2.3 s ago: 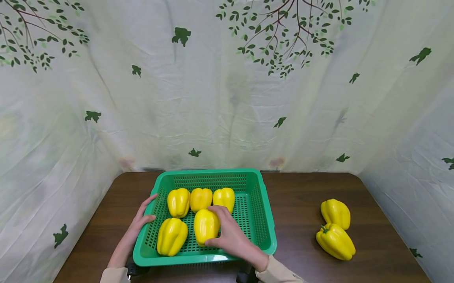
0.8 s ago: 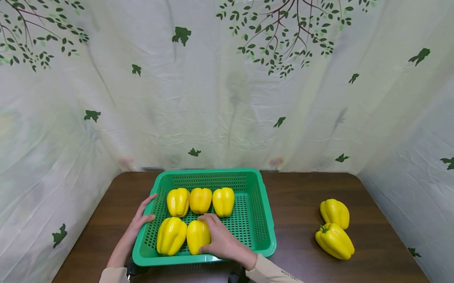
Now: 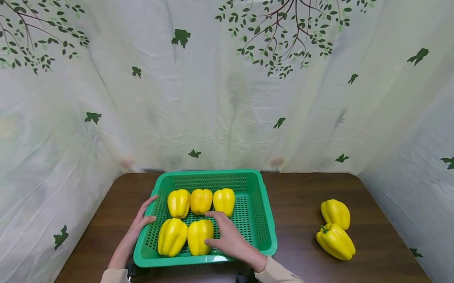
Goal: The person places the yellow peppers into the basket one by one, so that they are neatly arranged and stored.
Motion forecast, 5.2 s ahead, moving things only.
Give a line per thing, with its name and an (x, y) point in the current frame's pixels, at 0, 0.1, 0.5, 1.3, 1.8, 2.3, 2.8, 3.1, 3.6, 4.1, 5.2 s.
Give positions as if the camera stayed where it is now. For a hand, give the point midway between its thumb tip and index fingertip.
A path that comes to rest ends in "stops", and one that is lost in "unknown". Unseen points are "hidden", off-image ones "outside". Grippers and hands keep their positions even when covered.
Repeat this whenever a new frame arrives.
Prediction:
yellow bell pepper: (336, 241) (336, 241) (336, 241) (336, 241) (336, 241) (336, 241) (336, 241) (336, 241) (336, 241) (328, 242) (295, 229)
right hand: (197, 226) (201, 224) (218, 216) (248, 205) (268, 200) (285, 203) (297, 213) (302, 216) (308, 226) (306, 222) (284, 214)

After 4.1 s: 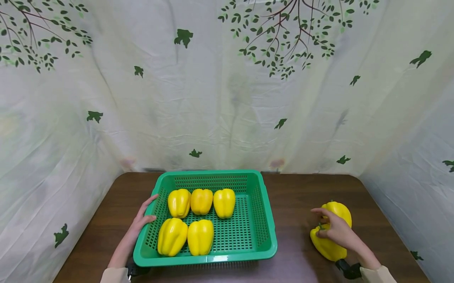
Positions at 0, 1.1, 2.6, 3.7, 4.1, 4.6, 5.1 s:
yellow bell pepper: (328, 244) (296, 230) (290, 221) (282, 204) (271, 205) (259, 210) (249, 215)
right hand: (307, 223) (284, 215) (285, 219) (278, 202) (267, 204) (256, 208) (245, 214)

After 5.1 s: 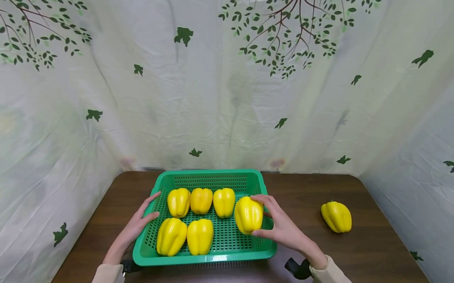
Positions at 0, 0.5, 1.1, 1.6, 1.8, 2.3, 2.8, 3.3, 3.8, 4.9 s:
yellow bell pepper: (249, 215) (237, 223) (230, 226) (228, 227) (227, 228) (226, 231) (225, 233) stops
right hand: (244, 213) (231, 221) (225, 225) (222, 227) (221, 228) (219, 230) (217, 233) (220, 229) (232, 216) (266, 203)

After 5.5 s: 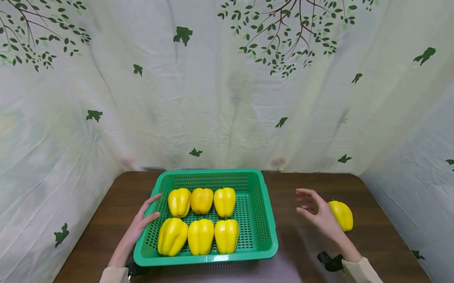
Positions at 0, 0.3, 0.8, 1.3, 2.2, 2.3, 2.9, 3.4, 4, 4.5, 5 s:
yellow bell pepper: (340, 215) (340, 215) (340, 215) (340, 215) (333, 214) (333, 213) (321, 210) (307, 207) (290, 200) (280, 195) (266, 196)
right hand: (290, 199) (300, 198) (314, 202) (322, 206) (322, 213) (321, 212) (311, 207) (298, 206) (282, 198) (273, 195) (259, 195)

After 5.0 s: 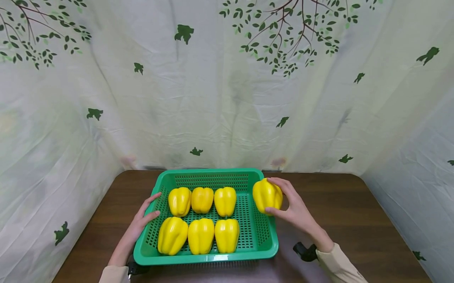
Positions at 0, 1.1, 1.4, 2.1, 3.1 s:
yellow bell pepper: (267, 197) (250, 204) (248, 206) (246, 209) (245, 212)
right hand: (260, 195) (240, 202) (238, 204) (235, 209) (234, 212)

